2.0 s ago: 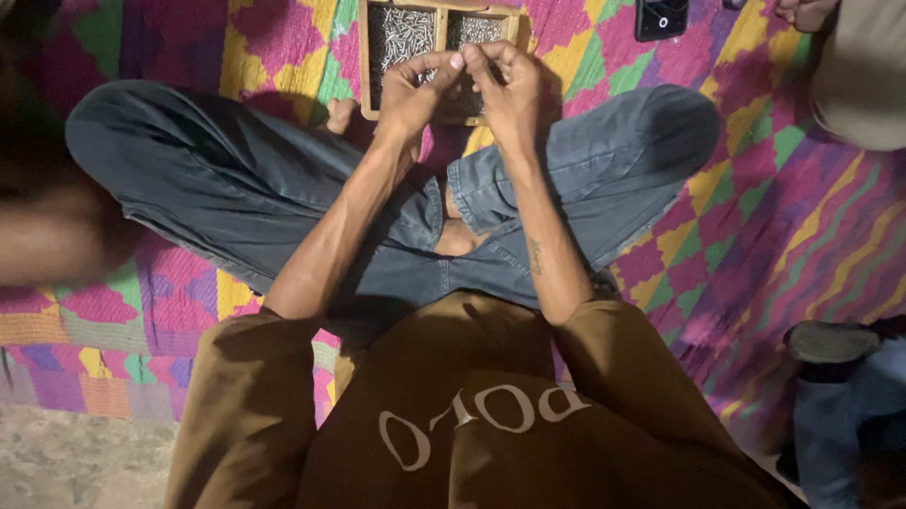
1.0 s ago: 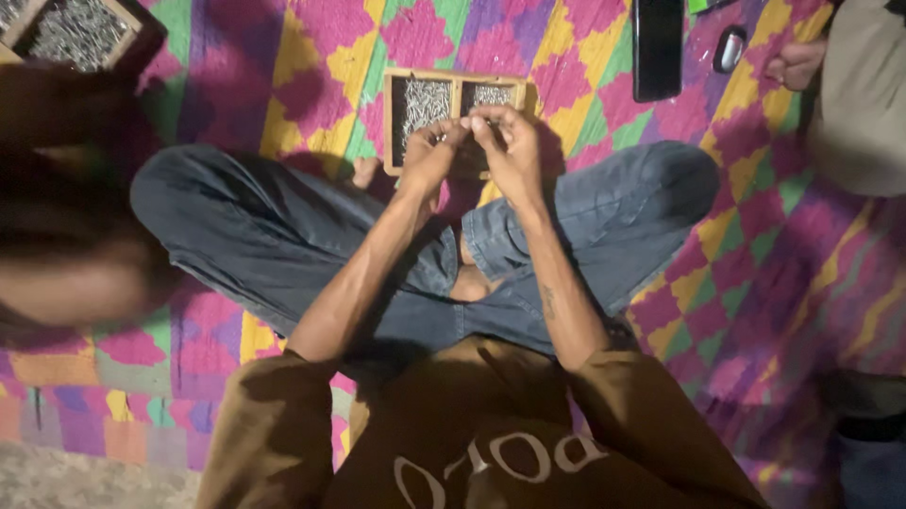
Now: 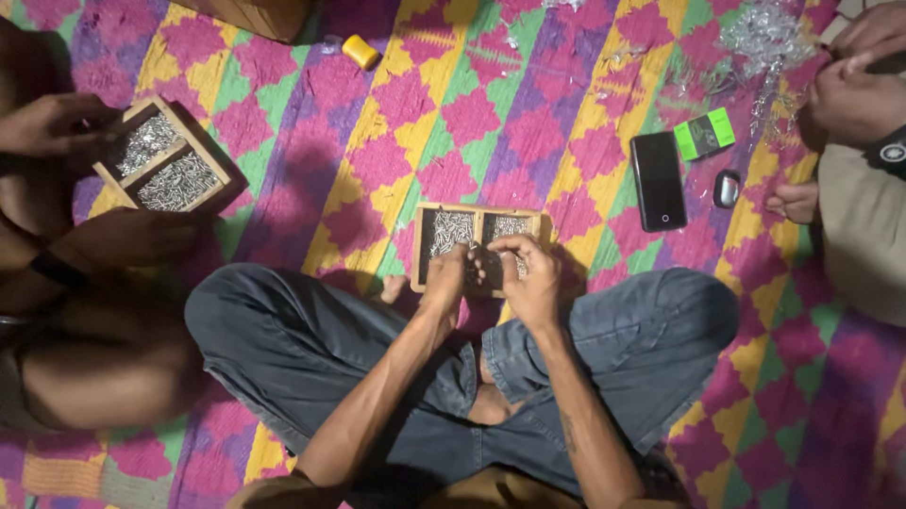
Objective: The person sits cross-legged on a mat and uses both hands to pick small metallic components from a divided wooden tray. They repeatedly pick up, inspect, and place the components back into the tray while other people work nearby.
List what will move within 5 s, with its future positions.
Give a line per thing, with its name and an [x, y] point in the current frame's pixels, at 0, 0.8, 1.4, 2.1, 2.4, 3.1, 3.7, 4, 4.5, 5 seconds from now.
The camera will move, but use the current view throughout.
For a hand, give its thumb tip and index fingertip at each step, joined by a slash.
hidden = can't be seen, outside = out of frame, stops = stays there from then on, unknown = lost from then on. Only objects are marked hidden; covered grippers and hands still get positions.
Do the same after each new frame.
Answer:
left hand: [461, 244]/[477, 258] [458, 242]/[484, 242] [491, 250]/[498, 252] [483, 246]/[490, 254] [485, 245]/[490, 255] [469, 241]/[486, 244] [491, 246]/[496, 246] [487, 242]/[491, 250] [484, 243]/[490, 246] [470, 238]/[483, 244]
right hand: [506, 250]/[497, 244] [479, 266]/[477, 258] [504, 244]/[499, 239] [490, 253]/[491, 245] [547, 232]/[517, 243] [481, 256]/[483, 243] [499, 247]/[495, 240] [505, 259]/[517, 255] [540, 236]/[514, 251] [519, 241]/[507, 240]

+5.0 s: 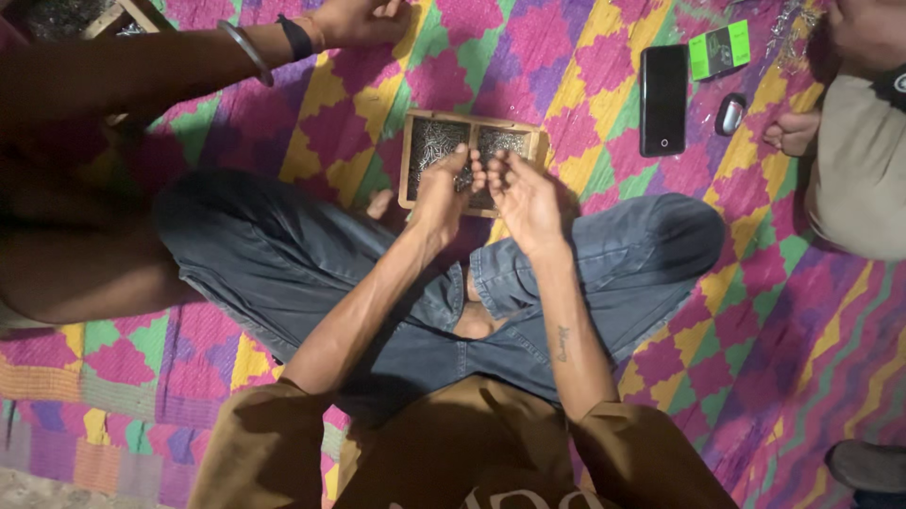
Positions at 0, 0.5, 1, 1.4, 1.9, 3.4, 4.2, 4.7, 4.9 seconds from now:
left hand: [461, 150]/[475, 159] [453, 152]/[473, 151] [451, 156]/[467, 154] [487, 156]/[495, 165] [485, 158]/[488, 160] [426, 147]/[463, 162] [477, 161]/[483, 168] [487, 156]/[492, 159] [478, 158]/[483, 170]
right hand: [516, 156]/[503, 155] [486, 161]/[485, 159] [484, 183]/[490, 179] [493, 159]/[491, 149] [498, 164]/[497, 163] [489, 169]/[490, 155] [493, 160]/[495, 154] [498, 160]/[494, 158] [489, 167]/[496, 162]

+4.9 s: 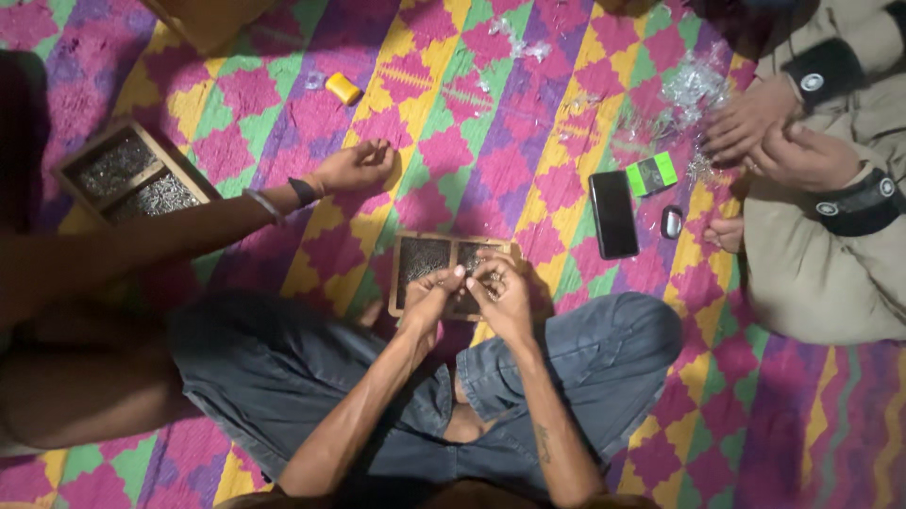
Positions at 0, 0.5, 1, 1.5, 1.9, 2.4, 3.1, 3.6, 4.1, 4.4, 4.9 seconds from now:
left hand: [459, 269]/[464, 278] [456, 274]/[463, 278] [457, 273]/[462, 278] [455, 273]/[462, 276] [449, 268]/[463, 275] [429, 265]/[452, 274] [434, 270]/[454, 269] [444, 271]/[453, 263] [442, 266]/[459, 265] [453, 263]/[467, 271] [469, 267]/[471, 267]
right hand: [468, 276]/[474, 271] [470, 277]/[470, 267] [469, 272]/[471, 262] [465, 275]/[473, 262] [465, 274]/[466, 266] [448, 295]/[447, 274] [452, 293]/[452, 283] [457, 288]/[455, 272] [460, 276]/[463, 270] [477, 266]/[474, 267] [475, 273]/[475, 251]

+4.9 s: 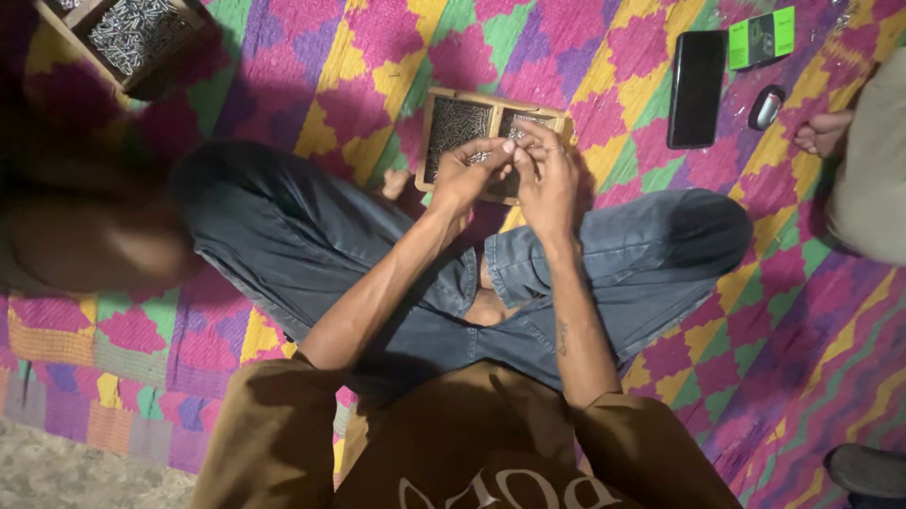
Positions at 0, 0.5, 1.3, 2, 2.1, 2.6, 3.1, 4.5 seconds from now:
handful of small metal pins: [481, 158] [493, 166] [494, 173] [468, 163] [469, 164] [492, 168] [478, 158] [481, 162]
left hand: [509, 145]/[511, 146] [506, 151]/[514, 158] [506, 148]/[510, 163] [463, 140]/[479, 144] [465, 140]/[480, 147] [508, 147]/[519, 153] [501, 145]/[508, 155] [476, 143]/[491, 145]
right hand: [517, 151]/[522, 124] [520, 151]/[517, 143] [584, 138]/[557, 155] [509, 154]/[509, 141] [508, 154]/[511, 144] [520, 154]/[520, 142] [516, 159]/[517, 141] [515, 163]/[516, 145]

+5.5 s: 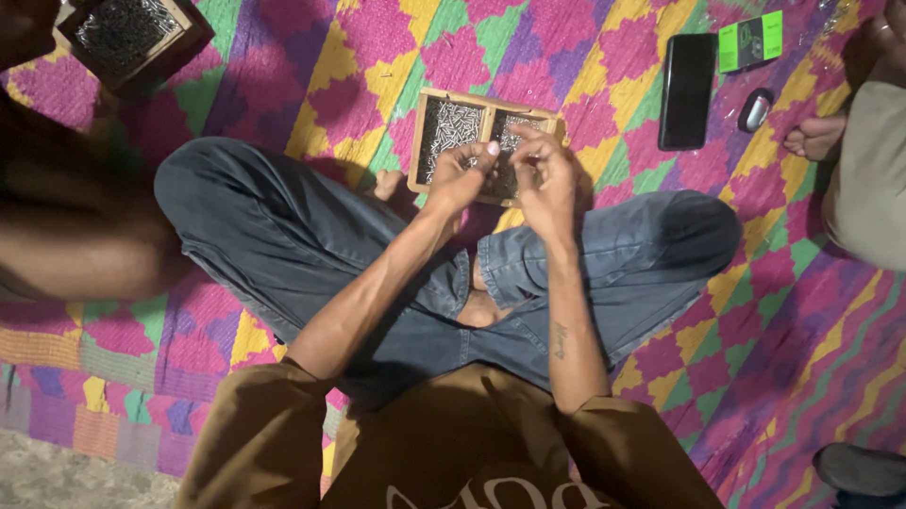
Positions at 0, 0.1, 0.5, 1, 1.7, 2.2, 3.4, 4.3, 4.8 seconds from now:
left hand: [495, 145]/[501, 158] [493, 146]/[500, 159] [491, 148]/[497, 160] [446, 130]/[486, 141] [465, 136]/[487, 140] [464, 135]/[488, 132] [492, 147]/[497, 156] [477, 145]/[491, 161] [449, 132]/[488, 148]
right hand: [512, 155]/[513, 152] [518, 149]/[515, 142] [553, 138]/[522, 152] [475, 181]/[478, 150] [484, 160]/[483, 142] [488, 159]/[490, 138] [581, 125]/[551, 157] [493, 152]/[495, 143] [481, 171]/[478, 159]

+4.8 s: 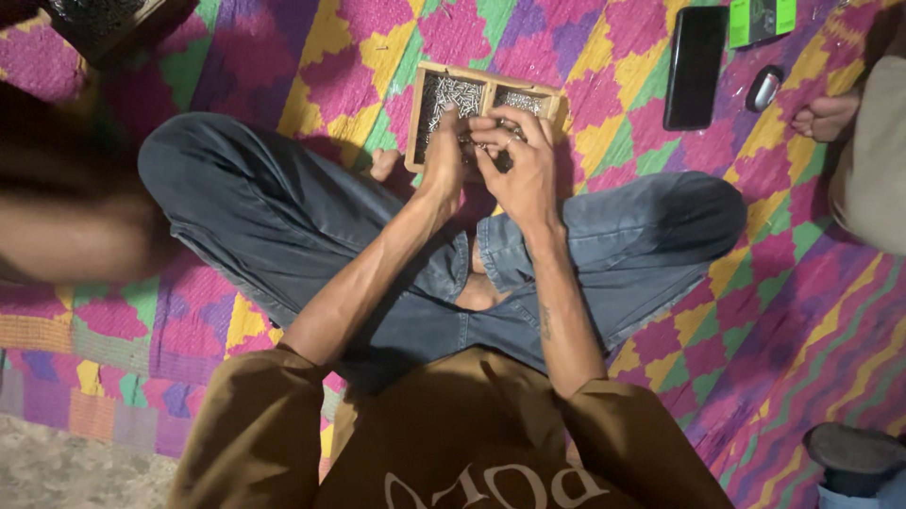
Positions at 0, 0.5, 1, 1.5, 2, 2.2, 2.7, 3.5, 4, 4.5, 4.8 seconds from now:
left hand: [449, 108]/[490, 125] [487, 118]/[497, 121] [500, 123]/[502, 126] [496, 121]/[502, 130] [478, 113]/[483, 120] [446, 105]/[485, 120] [477, 119]/[496, 126] [495, 127]/[498, 130] [492, 128]/[496, 137] [445, 98]/[491, 119] [470, 116]/[491, 125]
right hand: [482, 150]/[479, 137] [500, 133]/[507, 125] [512, 122]/[513, 117] [525, 129]/[527, 119] [519, 119]/[516, 113] [476, 147]/[484, 122] [491, 132]/[496, 123] [523, 126]/[523, 115] [504, 126]/[506, 121] [480, 146]/[473, 126] [495, 128]/[495, 116]

